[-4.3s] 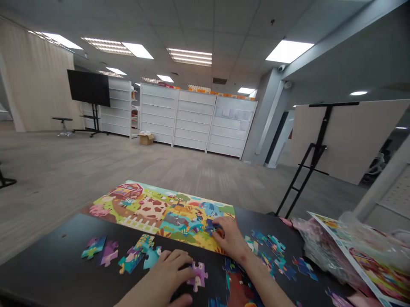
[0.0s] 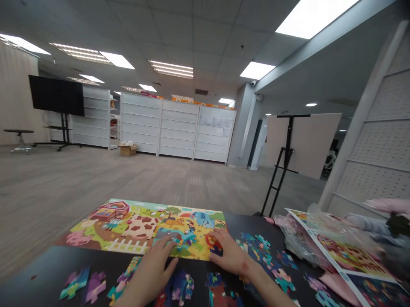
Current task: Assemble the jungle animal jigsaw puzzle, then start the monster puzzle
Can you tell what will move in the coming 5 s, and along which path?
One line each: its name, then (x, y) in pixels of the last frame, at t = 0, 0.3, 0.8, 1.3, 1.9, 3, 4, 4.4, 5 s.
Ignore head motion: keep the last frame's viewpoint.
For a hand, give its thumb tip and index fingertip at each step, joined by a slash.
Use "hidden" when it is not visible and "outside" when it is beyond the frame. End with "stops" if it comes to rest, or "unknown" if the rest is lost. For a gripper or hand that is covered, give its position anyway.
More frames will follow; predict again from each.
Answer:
jungle animal puzzle: (189, 230) (189, 230) (189, 230) (189, 230) (189, 230) (192, 233) (198, 231) stops
teal cluster of puzzle pieces: (181, 240) (181, 240) (184, 240) (188, 238) (206, 242) hidden hidden hidden hidden
dark blue puzzle piece: (217, 248) (221, 251) (232, 249) (241, 248) hidden hidden hidden hidden hidden
left hand: (173, 259)/(179, 246) (175, 264)/(178, 253) (175, 256)/(178, 246) (189, 240)/(185, 234) (205, 245)/(201, 235) (178, 257)/(176, 241) (171, 224)/(169, 221) (173, 223)/(170, 218) (174, 222)/(171, 219)
right hand: (214, 258)/(210, 238) (223, 260)/(217, 245) (235, 256)/(231, 240) (254, 254)/(242, 243) (219, 245)/(216, 230) (233, 240)/(228, 232) (228, 247)/(225, 241) (225, 248)/(223, 241) (225, 249)/(223, 243)

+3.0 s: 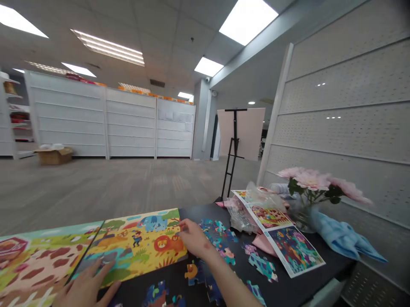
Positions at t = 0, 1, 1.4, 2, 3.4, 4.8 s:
jungle animal puzzle: (136, 243) (144, 238) (142, 237) (141, 238) stops
left hand: (115, 280)/(115, 260) (105, 242)/(103, 238) (108, 240)/(106, 234) (110, 237)/(107, 235) (128, 250)/(122, 236) (128, 250)/(121, 238)
right hand: (183, 235)/(178, 228) (178, 243)/(176, 237) (176, 245)/(175, 238) (175, 247)/(173, 240) (176, 216)/(180, 216) (154, 234)/(162, 216)

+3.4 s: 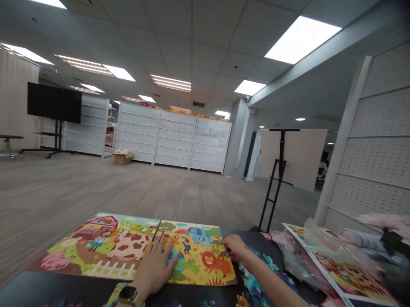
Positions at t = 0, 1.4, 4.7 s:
left hand: (180, 256)/(173, 241) (180, 256)/(173, 242) (137, 267)/(132, 241)
right hand: (220, 236)/(222, 237) (199, 248)/(204, 232) outside/(172, 294)

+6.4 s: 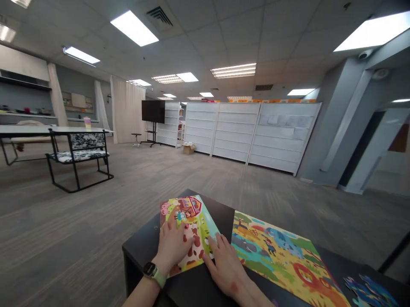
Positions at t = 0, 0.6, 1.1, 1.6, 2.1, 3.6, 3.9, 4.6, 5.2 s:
jungle animal puzzle: (277, 253) (277, 253) (277, 253) (277, 253) (277, 253) (243, 249) (240, 251) (230, 245) (231, 241)
farm animal puzzle: (187, 230) (190, 235) (180, 227) (181, 218) (178, 215) stops
left hand: (192, 238)/(185, 226) (191, 240)/(186, 231) (186, 232)/(184, 223) (190, 226)/(185, 215) (188, 224)/(184, 214) unknown
right hand: (205, 253)/(209, 238) (206, 272)/(206, 256) (184, 286)/(184, 266) (202, 304)/(191, 289) unknown

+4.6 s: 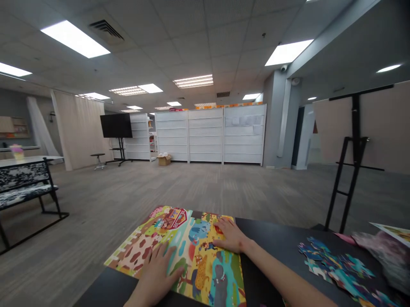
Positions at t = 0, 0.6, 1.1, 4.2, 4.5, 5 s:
green jungle corner piece: hidden hidden hidden (208, 249) (199, 207) (198, 214)
left hand: (182, 268)/(176, 249) (206, 285)/(204, 265) outside (209, 250)/(209, 250) (200, 204)/(199, 208) (199, 211)/(198, 213)
right hand: (213, 246)/(213, 225) outside unknown

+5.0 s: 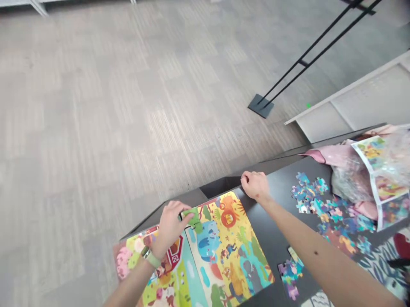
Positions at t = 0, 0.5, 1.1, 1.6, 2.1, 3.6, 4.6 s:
green jungle corner piece: (192, 217) (191, 220) (197, 228) (197, 228) (197, 228) hidden hidden
brown monster puzzle section: (340, 240) hidden hidden (350, 260) (325, 234) (368, 280) (387, 287)
blue puzzle section with red monster: (309, 252) (309, 252) (309, 252) (309, 252) (309, 252) (309, 252) (315, 261)
teal and yellow puzzle section: (294, 263) hidden hidden (302, 260) hidden (319, 281) (325, 299)
left hand: (192, 212)/(190, 213) (194, 214)/(190, 211) (196, 235)/(191, 222) (287, 273)/(298, 269) unknown
right hand: (244, 176)/(243, 180) (243, 177)/(243, 182) (254, 181)/(248, 181) (358, 259)/(350, 254) (340, 233)/(335, 231) (370, 275)/(357, 270) (345, 286)/(345, 294)

